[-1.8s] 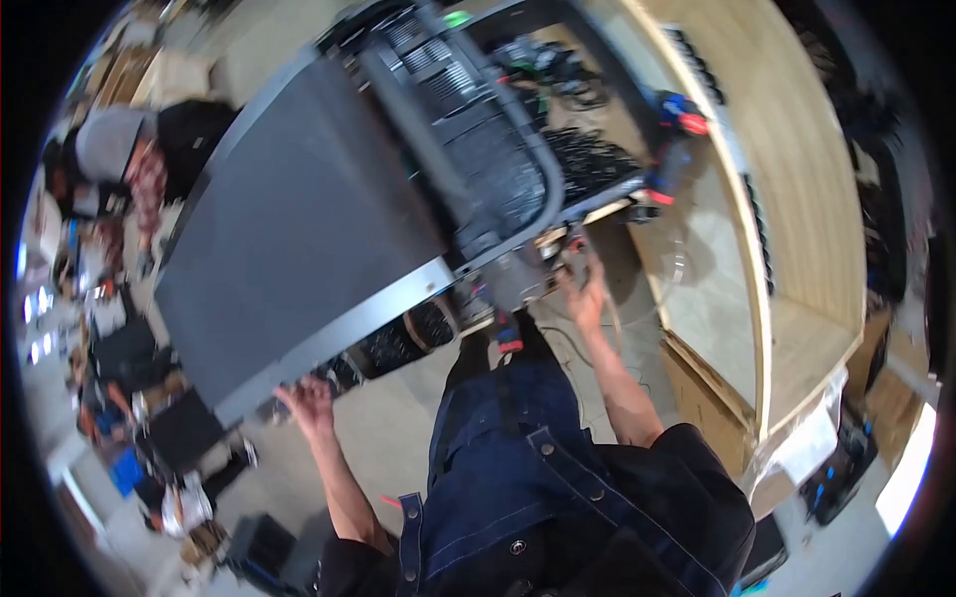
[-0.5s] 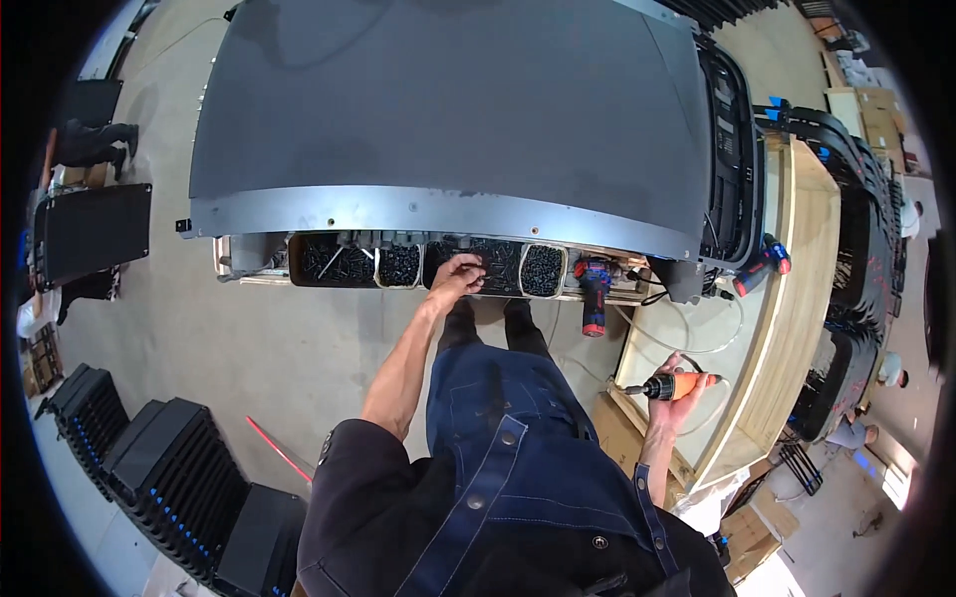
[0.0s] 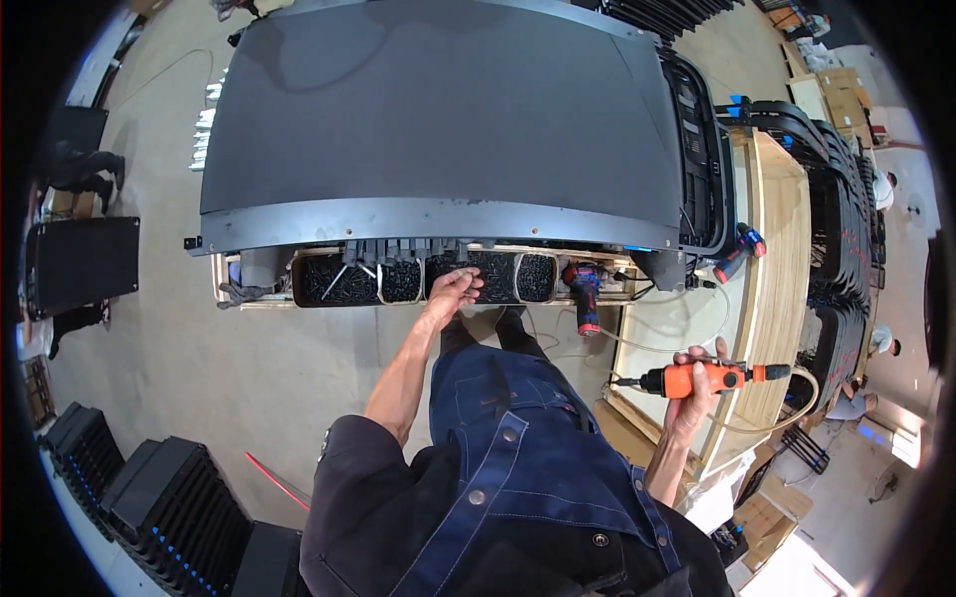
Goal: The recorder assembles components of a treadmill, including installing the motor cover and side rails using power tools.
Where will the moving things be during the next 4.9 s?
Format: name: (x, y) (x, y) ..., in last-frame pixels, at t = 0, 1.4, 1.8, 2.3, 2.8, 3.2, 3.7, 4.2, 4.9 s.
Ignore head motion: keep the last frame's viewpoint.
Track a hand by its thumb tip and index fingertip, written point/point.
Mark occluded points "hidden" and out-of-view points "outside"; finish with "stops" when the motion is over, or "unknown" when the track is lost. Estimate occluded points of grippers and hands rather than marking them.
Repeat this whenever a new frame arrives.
orange pneumatic screwdriver: (695, 379) (775, 304) (761, 238) (737, 230) (719, 250) (772, 255) (766, 255) (757, 256) (768, 265)
handful of small black screws: (472, 282) (659, 270) (659, 254) (649, 287) (644, 279) (609, 291) (606, 298) (629, 298) (625, 272)
left hand: (471, 273)/(480, 272) (660, 262)/(663, 275) (652, 234)/(661, 252) (653, 281)/(662, 282) (637, 276)/(642, 276) (610, 293)/(610, 287) (604, 296)/(606, 294) (629, 295)/(630, 293) (625, 270)/(627, 272)
right hand: (700, 366)/(716, 344) (763, 288)/(776, 271) (720, 232)/(736, 204) (699, 235)/(714, 206) (696, 245)/(709, 220) (749, 242)/(760, 222) (745, 237)/(757, 223) (718, 240)/(741, 225) (757, 257)/(766, 228)

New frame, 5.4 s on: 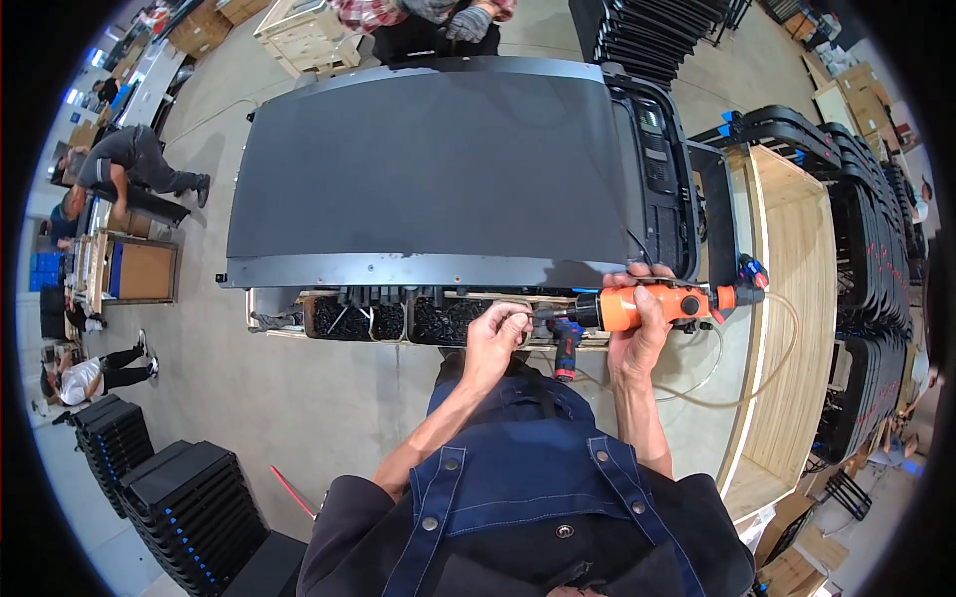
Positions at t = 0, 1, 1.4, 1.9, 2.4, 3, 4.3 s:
orange pneumatic screwdriver: (657, 306) (487, 259) (485, 257) (507, 276) (404, 284) (297, 271) (293, 257)
handful of small black screws: (523, 316) (466, 328) (461, 322) (430, 312) (379, 298) (347, 285) (315, 314)
left hand: (522, 314)/(527, 313) (460, 316)/(482, 334) (450, 318)/(467, 318) (416, 299)/(436, 296) (366, 289)/(379, 285) (338, 273)/(347, 273) (307, 313)/(324, 312)
right hand: (640, 292)/(654, 265) (445, 265)/(455, 235) (438, 269)/(455, 231) (483, 273)/(504, 230) (375, 278)/(404, 240) (283, 269)/(297, 237) (279, 268)/(282, 231)

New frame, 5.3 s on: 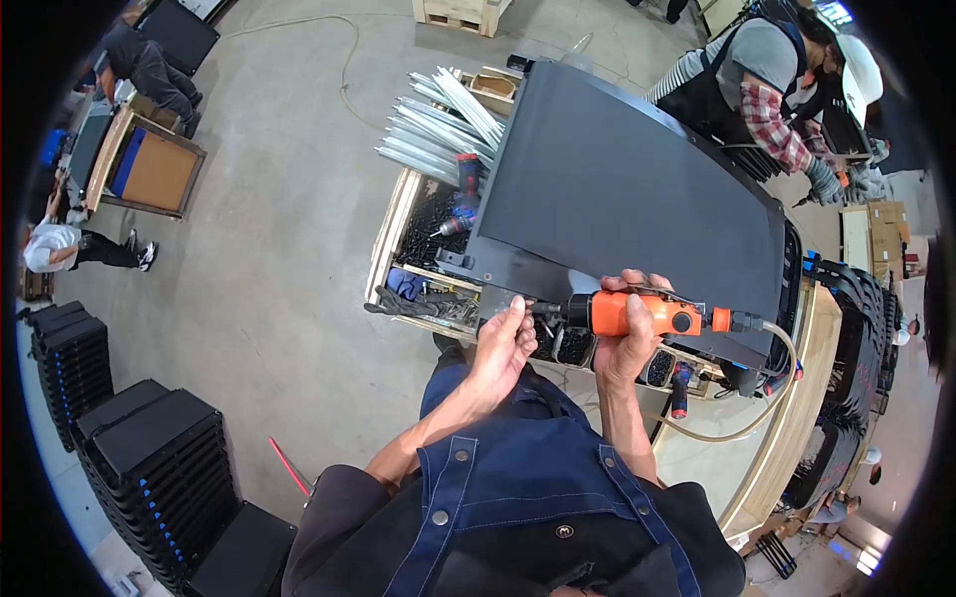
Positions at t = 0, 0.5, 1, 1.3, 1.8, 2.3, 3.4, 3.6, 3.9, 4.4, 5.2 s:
orange pneumatic screwdriver: (645, 315) (568, 284) (541, 285) (575, 320) (712, 461) (727, 397) hidden hidden hidden hidden hidden
steel roller with black pulley: hidden hidden hidden hidden hidden hidden (751, 353) (751, 353) (751, 353) (766, 372) (834, 393)
handful of small black screws: (527, 309) (506, 305) (498, 337) (511, 353) (586, 376) hidden hidden hidden hidden hidden hidden
left hand: (517, 298)/(529, 307) (497, 293)/(504, 317) (498, 319)/(501, 348) (512, 340)/(527, 352) (590, 369)/(590, 364) (592, 354)/(590, 357) (814, 370)/(812, 366) (804, 351)/(802, 346) (798, 353)/(798, 350) (799, 352)/(799, 351) (840, 384)/(835, 379)
right hand: (636, 299)/(656, 275) (514, 271)/(546, 244) (485, 272)/(507, 250) (524, 313)/(559, 273) (711, 444)/(714, 452) (723, 393)/(729, 392) (774, 419)/(767, 415) (747, 384)/(742, 382) (732, 347)/(724, 351) (758, 368)/(754, 372) (774, 415)/(769, 407)

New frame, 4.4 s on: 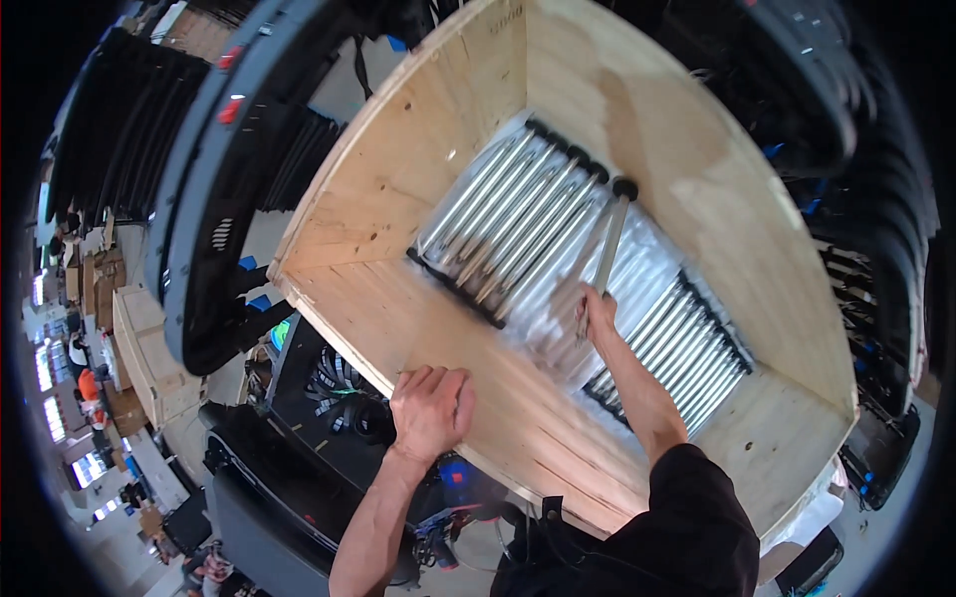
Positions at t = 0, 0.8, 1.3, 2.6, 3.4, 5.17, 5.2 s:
steel roller with black pulley: (609, 254) outside outside outside outside outside outside
black rubber drive belt: hidden hidden (383, 411) (390, 592) outside outside outside
left hand: (467, 383)/(465, 380) outside outside/(405, 590) outside outside outside outside
right hand: (582, 285)/(584, 294) (463, 595)/(459, 578) (388, 418)/(389, 406) (396, 595)/(398, 592) outside outside outside

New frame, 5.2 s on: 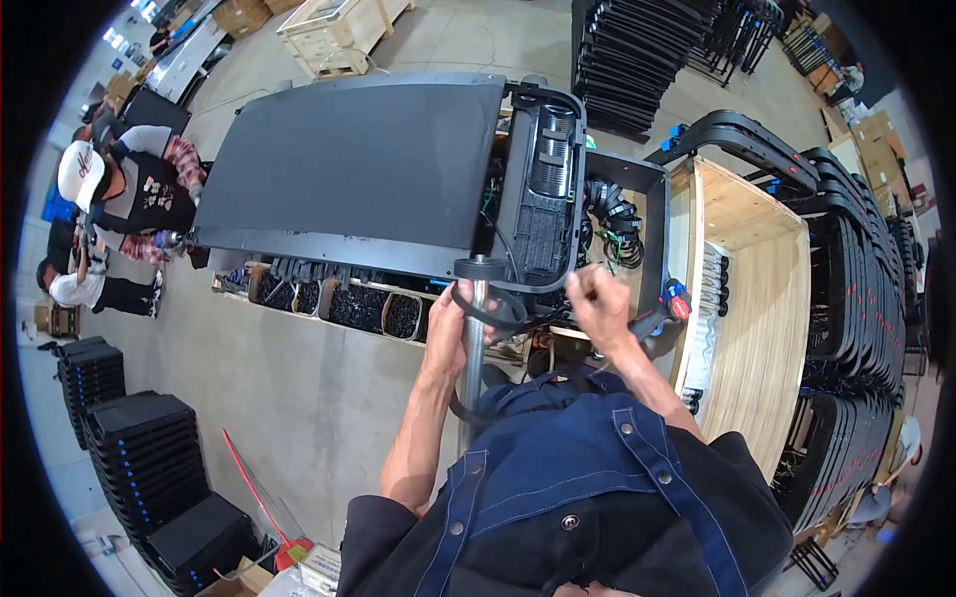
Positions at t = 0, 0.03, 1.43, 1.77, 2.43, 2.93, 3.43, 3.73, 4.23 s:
steel roller with black pulley: (474, 346) (473, 347) (520, 351) (520, 350) (476, 85) (454, 77) (437, 78) (465, 163) (521, 174)
black rubber drive belt: (490, 307) (489, 308) (541, 322) (561, 317) (581, 78) (540, 62) (499, 66) (473, 70) (535, 90)
dark gray treadmill running belt: (356, 164) (356, 164) (356, 164) (356, 164) (361, 176) (343, 195) (358, 187) (388, 178) (388, 178)
left hand: (468, 279)/(483, 290) (466, 279)/(481, 290) (529, 324)/(531, 341) (506, 321)/(538, 318) (524, 93)/(515, 85) (466, 101)/(459, 89) (422, 276)/(416, 273) (458, 296)/(450, 298) (493, 310)/(486, 312)
right hand: (558, 292)/(572, 297) (562, 284)/(577, 285) (543, 343)/(570, 341) (543, 367)/(574, 346) (558, 76)/(569, 92) (522, 51)/(531, 80) (445, 74)/(455, 88) (483, 68)/(488, 83) (538, 92)/(554, 109)

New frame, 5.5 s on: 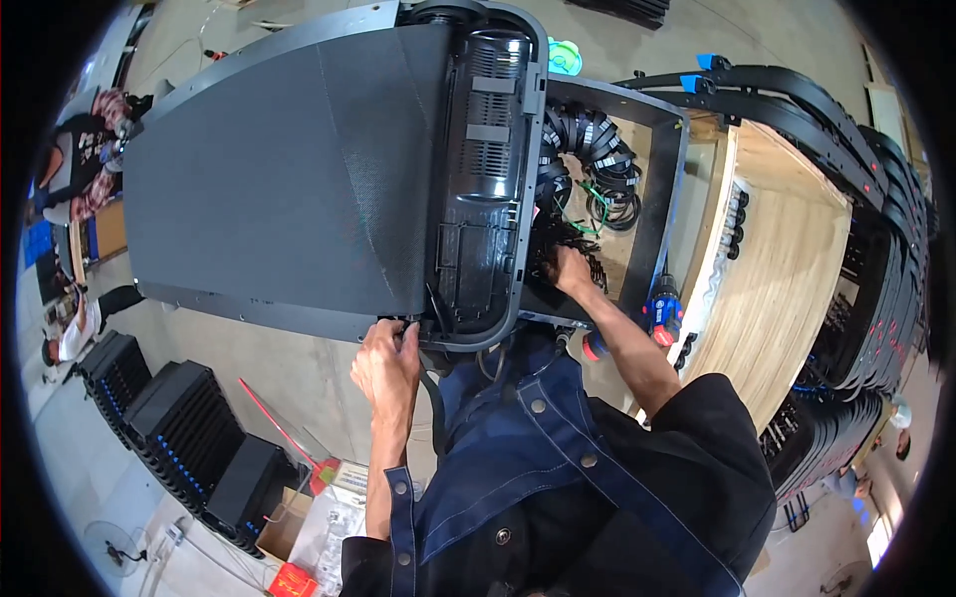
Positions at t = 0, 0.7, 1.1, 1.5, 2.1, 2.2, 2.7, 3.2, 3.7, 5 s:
blue cordless drill with long bit: (659, 316) (659, 316) (659, 316) (659, 316) (659, 316) (659, 316) (646, 370) (562, 404) (582, 384) (606, 349)
steel roller with black pulley: (426, 167) (426, 166) (431, 154) (429, 148) (430, 150) (412, 146) (417, 154) (412, 157) (408, 154) (417, 168)
long black bolt: (551, 266) (549, 307) (479, 335) (448, 322) (441, 325) (430, 323) (430, 323) (430, 323) (425, 323) (422, 304)
left hand: (412, 329)/(398, 329) (381, 332)/(382, 319) (407, 314)/(421, 311) (400, 313)/(420, 316) (410, 319)/(414, 310) (401, 321)/(403, 313) (410, 324)/(412, 314) (407, 327)/(407, 320) (402, 323)/(407, 312) (312, 276)/(290, 249)
right hand: (548, 258)/(551, 251) (555, 303)/(558, 293) (488, 351)/(493, 342) (463, 335)/(468, 332) (460, 354)/(457, 336) (520, 348)/(531, 333) (625, 354)/(643, 351) (531, 412)/(548, 380) (556, 393)/(565, 371) (579, 369)/(589, 335)

